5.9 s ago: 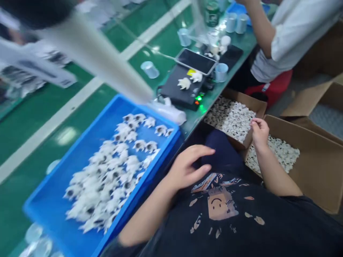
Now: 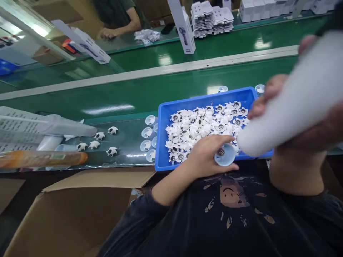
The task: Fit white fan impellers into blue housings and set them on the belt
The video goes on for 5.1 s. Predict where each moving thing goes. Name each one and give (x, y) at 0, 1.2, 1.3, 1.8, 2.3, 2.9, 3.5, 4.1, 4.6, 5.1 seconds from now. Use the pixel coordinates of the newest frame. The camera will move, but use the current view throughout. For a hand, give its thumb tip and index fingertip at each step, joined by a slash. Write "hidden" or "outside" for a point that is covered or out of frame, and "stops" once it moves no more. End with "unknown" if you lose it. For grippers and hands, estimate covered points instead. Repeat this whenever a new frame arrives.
white electric screwdriver: (300, 99) (302, 130) stops
light blue cylindrical housing: (225, 155) (181, 131) (178, 132) (192, 136) (200, 149) (203, 153) (176, 135) (171, 130) (165, 124) (168, 125)
white fan impeller: hidden hidden hidden (231, 118) (199, 149) hidden hidden hidden hidden hidden
left hand: (240, 169)/(235, 143) (182, 138)/(179, 116) (179, 137)/(178, 114) (199, 146)/(194, 124) (207, 152)/(206, 139) (207, 154)/(207, 145) (154, 143)/(173, 119) (143, 129)/(180, 119) (134, 118)/(169, 115) (143, 119)/(175, 118)

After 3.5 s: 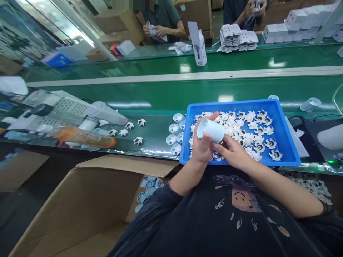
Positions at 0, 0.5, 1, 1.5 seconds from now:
light blue cylindrical housing: (211, 131) (205, 127) (200, 121) (205, 122)
left hand: (204, 133)/(211, 117) (187, 122)/(212, 118) (179, 112)/(203, 114) (191, 113)/(208, 117)
right hand: (213, 145)/(210, 141) (211, 136)/(211, 133) (217, 139)/(215, 144) (221, 136)/(216, 145)

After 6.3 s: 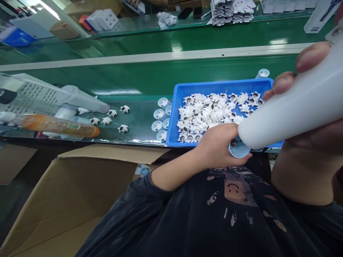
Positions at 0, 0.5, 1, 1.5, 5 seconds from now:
white electric screwdriver: hidden hidden (338, 124) (338, 124) (314, 86)
light blue cylindrical housing: (239, 147) (238, 149) (178, 124) (202, 128) hidden
left hand: (250, 153)/(244, 140) (246, 157)/(249, 131) (189, 131)/(185, 117) (207, 136)/(209, 120) (244, 153)/(243, 131)

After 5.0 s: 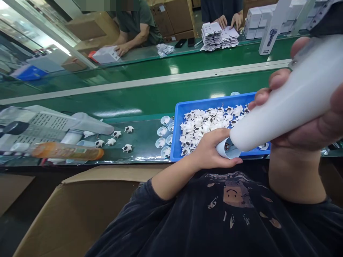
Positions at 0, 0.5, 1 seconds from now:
white electric screwdriver: (294, 99) (301, 112) (309, 125)
light blue cylindrical housing: (228, 148) (229, 150) (176, 137)
left hand: (244, 162)/(240, 141) (245, 163)/(242, 139) (183, 145)/(181, 132)

